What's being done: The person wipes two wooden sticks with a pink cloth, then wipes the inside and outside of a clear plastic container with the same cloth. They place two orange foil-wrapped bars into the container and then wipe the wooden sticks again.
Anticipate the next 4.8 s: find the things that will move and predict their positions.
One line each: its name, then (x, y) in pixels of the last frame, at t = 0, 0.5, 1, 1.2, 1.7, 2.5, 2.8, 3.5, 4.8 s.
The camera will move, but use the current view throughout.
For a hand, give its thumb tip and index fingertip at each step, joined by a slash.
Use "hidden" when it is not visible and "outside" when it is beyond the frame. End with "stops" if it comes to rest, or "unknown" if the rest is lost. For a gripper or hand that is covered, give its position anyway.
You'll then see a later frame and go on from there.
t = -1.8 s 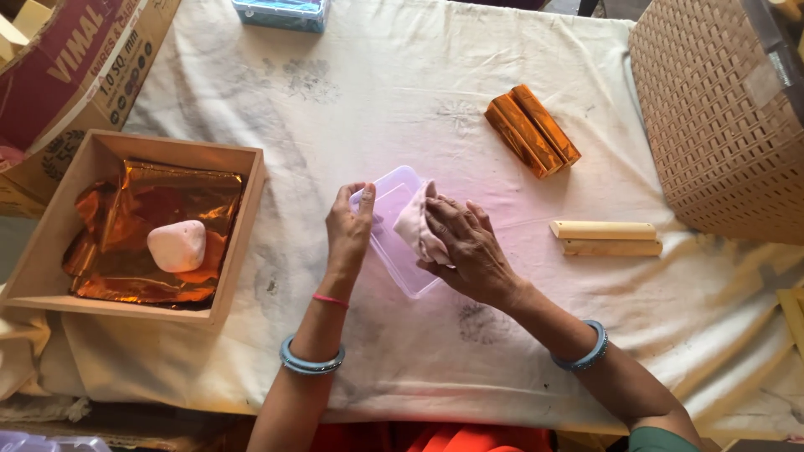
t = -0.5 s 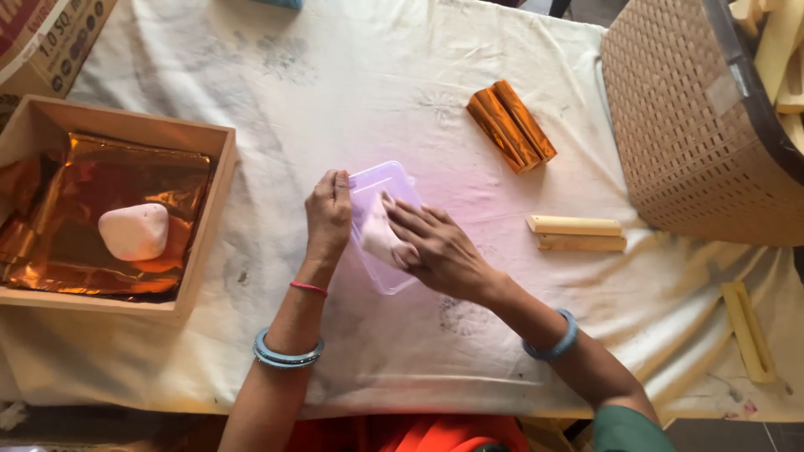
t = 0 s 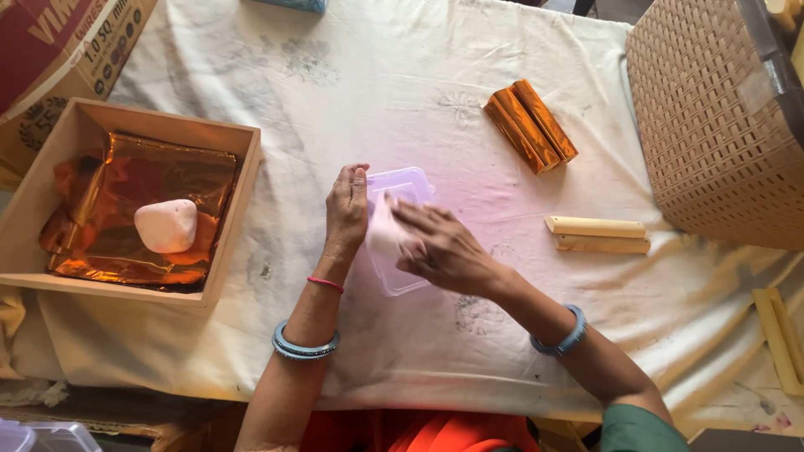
clear plastic container with hinged lid: (401, 231) (405, 236) (399, 242) (400, 232) (421, 233) (415, 212) (417, 191) (418, 196) (413, 233)
pink cloth: (387, 231) (388, 211) (379, 179) (393, 240) (455, 178) (422, 158) (405, 236) (472, 185) (705, 308)
left hand: (358, 169)/(367, 168) (362, 170)/(372, 183) (346, 167)/(374, 166) (348, 164)/(371, 169) (390, 176)/(394, 179) (408, 189)/(392, 159) (369, 171)/(381, 159) (399, 184)/(390, 158) (395, 191)/(409, 188)
right hand: (398, 260)/(409, 249) (386, 242)/(392, 207) (374, 210)/(382, 164) (397, 261)/(391, 218) (447, 200)/(440, 185) (417, 177)/(418, 149) (399, 258)/(403, 205) (469, 204)/(465, 187) (454, 274)/(419, 192)

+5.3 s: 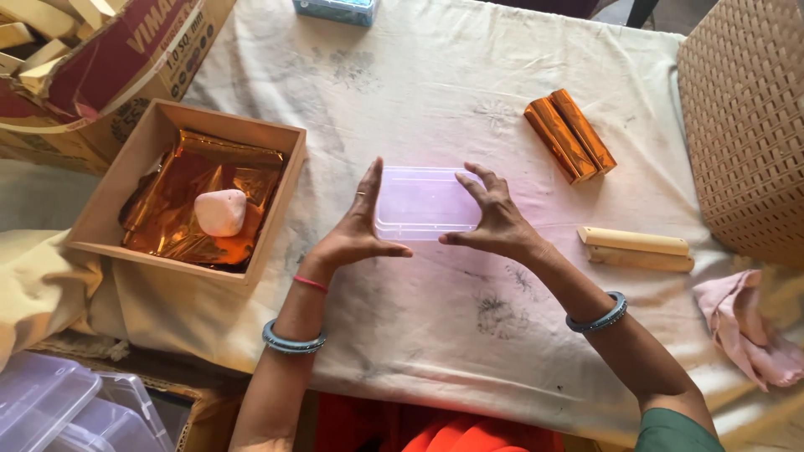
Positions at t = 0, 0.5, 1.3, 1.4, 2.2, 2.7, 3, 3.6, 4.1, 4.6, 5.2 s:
clear plastic container with hinged lid: (426, 203) (432, 207) (437, 180) stops
orange foil-wrapped bar: (559, 141) (559, 141) (559, 141) (559, 141) (559, 141) (545, 133) (544, 133) (541, 135) (467, 177) (431, 182) (433, 190)
left hand: (411, 258)/(377, 156) (409, 253)/(378, 153) (411, 184)/(409, 156) (411, 180)/(410, 155) (406, 182)/(408, 157) (406, 183)/(408, 158) (407, 183)/(408, 158) (406, 183)/(407, 157) (381, 158)/(405, 154) (382, 160)/(400, 152) (405, 182)/(400, 151)
right hand: (442, 248)/(459, 175) (462, 252)/(448, 189) (489, 120)/(478, 130) (486, 136)/(499, 128) (531, 172)/(567, 145) (549, 158)/(574, 143) (549, 158)/(576, 145) (547, 160)/(566, 153) (480, 187)/(476, 170) (441, 200)/(449, 183) (449, 206)/(450, 164)

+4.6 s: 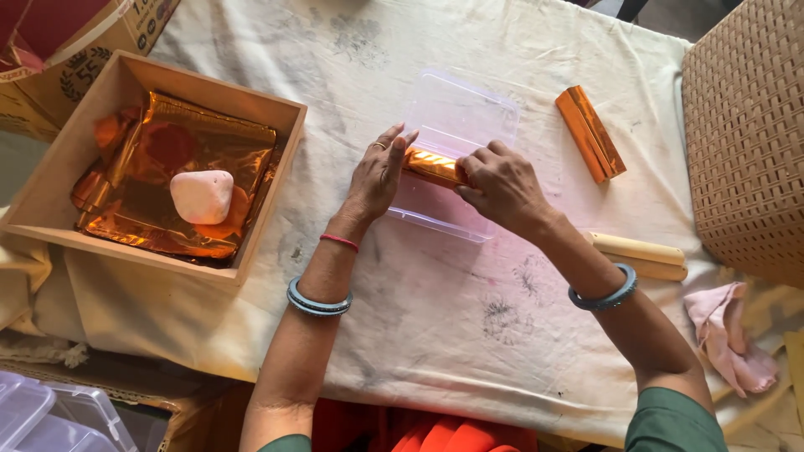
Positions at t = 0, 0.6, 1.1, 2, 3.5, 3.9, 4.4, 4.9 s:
orange foil-wrapped bar: (590, 134) (590, 134) (590, 134) (590, 134) (595, 134) (584, 136) (570, 138) (590, 140)
left hand: (400, 141)/(413, 133) (415, 166)/(413, 131) (416, 171)/(415, 133) (406, 189)/(416, 138) (418, 164)/(413, 141) (413, 165)/(410, 140) stops
right hand: (455, 191)/(465, 173) (464, 198)/(472, 154) (470, 188)/(475, 174) (468, 190)/(472, 168) (609, 130)/(611, 131) (585, 139)/(595, 136) (563, 150)/(576, 140) (600, 148)/(588, 138)

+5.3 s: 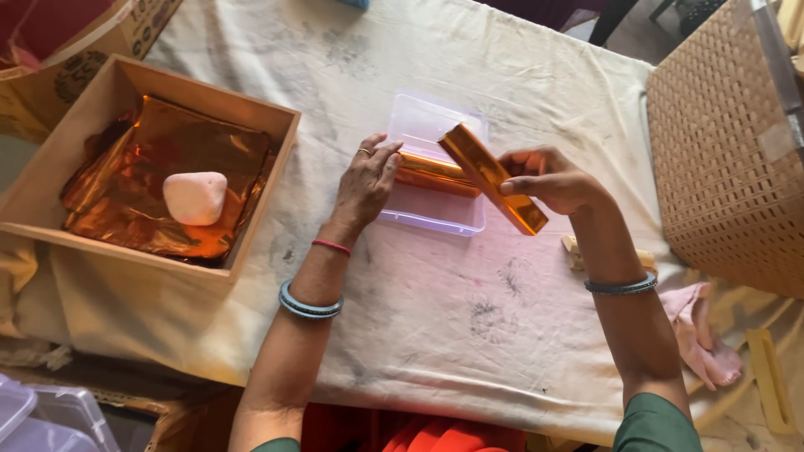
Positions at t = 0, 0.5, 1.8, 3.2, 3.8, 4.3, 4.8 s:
orange foil-wrapped bar: (492, 178) (446, 191) (431, 191) stops
left hand: (396, 155)/(399, 143) (381, 141)/(398, 144) (398, 171)/(397, 141) (398, 199)/(399, 174) (400, 200)/(407, 154) (397, 200)/(404, 159) (396, 196)/(404, 177)
right hand: (505, 188)/(490, 175) (453, 205)/(449, 184) (444, 212)/(440, 169) (464, 217)/(477, 173) (471, 217)/(480, 195) stops

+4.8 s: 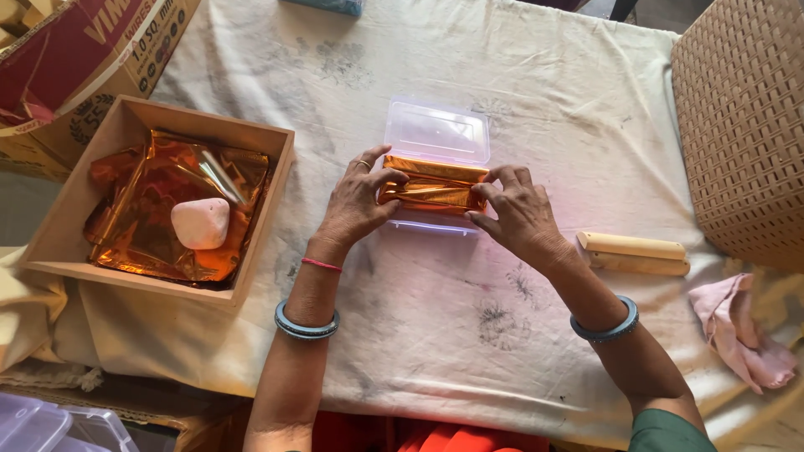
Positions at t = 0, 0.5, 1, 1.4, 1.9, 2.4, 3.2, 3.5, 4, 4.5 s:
clear plastic container with hinged lid: (436, 168) (436, 168) (449, 156) (458, 152) (454, 165) (499, 136) stops
orange foil-wrapped bar: (433, 195) (431, 195) (446, 181) (448, 175) (452, 187) (452, 187) (499, 164) stops
left hand: (397, 204)/(402, 185) (397, 206)/(396, 150) (412, 189)/(415, 130) (427, 183)/(418, 128) (427, 184)/(407, 144) (457, 135)/(453, 117) (483, 174)/(475, 154) (472, 175)/(475, 153) (469, 166)/(476, 150) (465, 165)/(476, 138)
right hand: (469, 218)/(478, 190) (470, 218)/(481, 185) (481, 203)/(500, 148) (476, 198)/(479, 155) (499, 207)/(500, 181) (546, 183)/(539, 167) (518, 183)/(528, 157) (519, 190)/(527, 160) stops

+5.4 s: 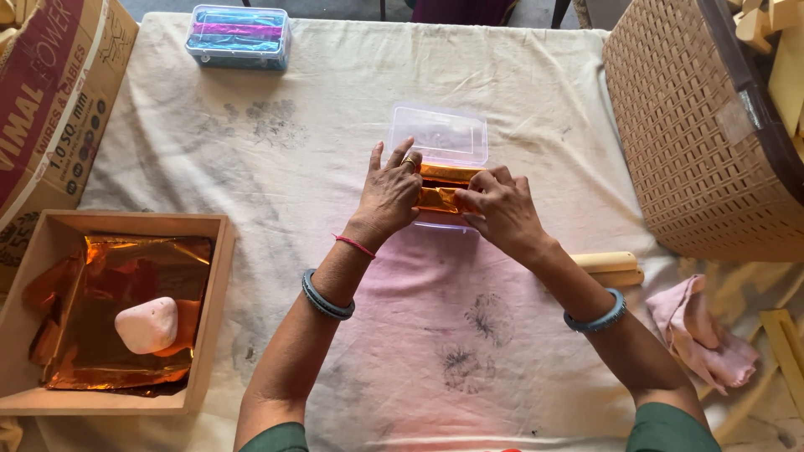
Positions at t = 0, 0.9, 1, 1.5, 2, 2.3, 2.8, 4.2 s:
orange foil-wrapped bar: (440, 198) (436, 194) (437, 194) (437, 196) (429, 195) (423, 195) (437, 199) (425, 190)
pair of wooden sticks: (595, 270) (595, 270) (595, 270) (595, 270) (595, 270) (595, 270) (595, 270) (549, 280)
left hand: (414, 207)/(409, 196) (397, 201)/(389, 169) (398, 202)/(390, 165) (398, 205)/(392, 186) (388, 201)/(384, 172) (385, 206)/(396, 175) (391, 205)/(408, 189) (436, 248)/(438, 231)
right hand: (464, 219)/(458, 195) (474, 216)/(484, 191) (475, 215)/(488, 191) (467, 221)/(470, 198) (439, 221)/(443, 181) (434, 215)/(435, 180) (447, 219)/(461, 187) (545, 308)/(559, 286)

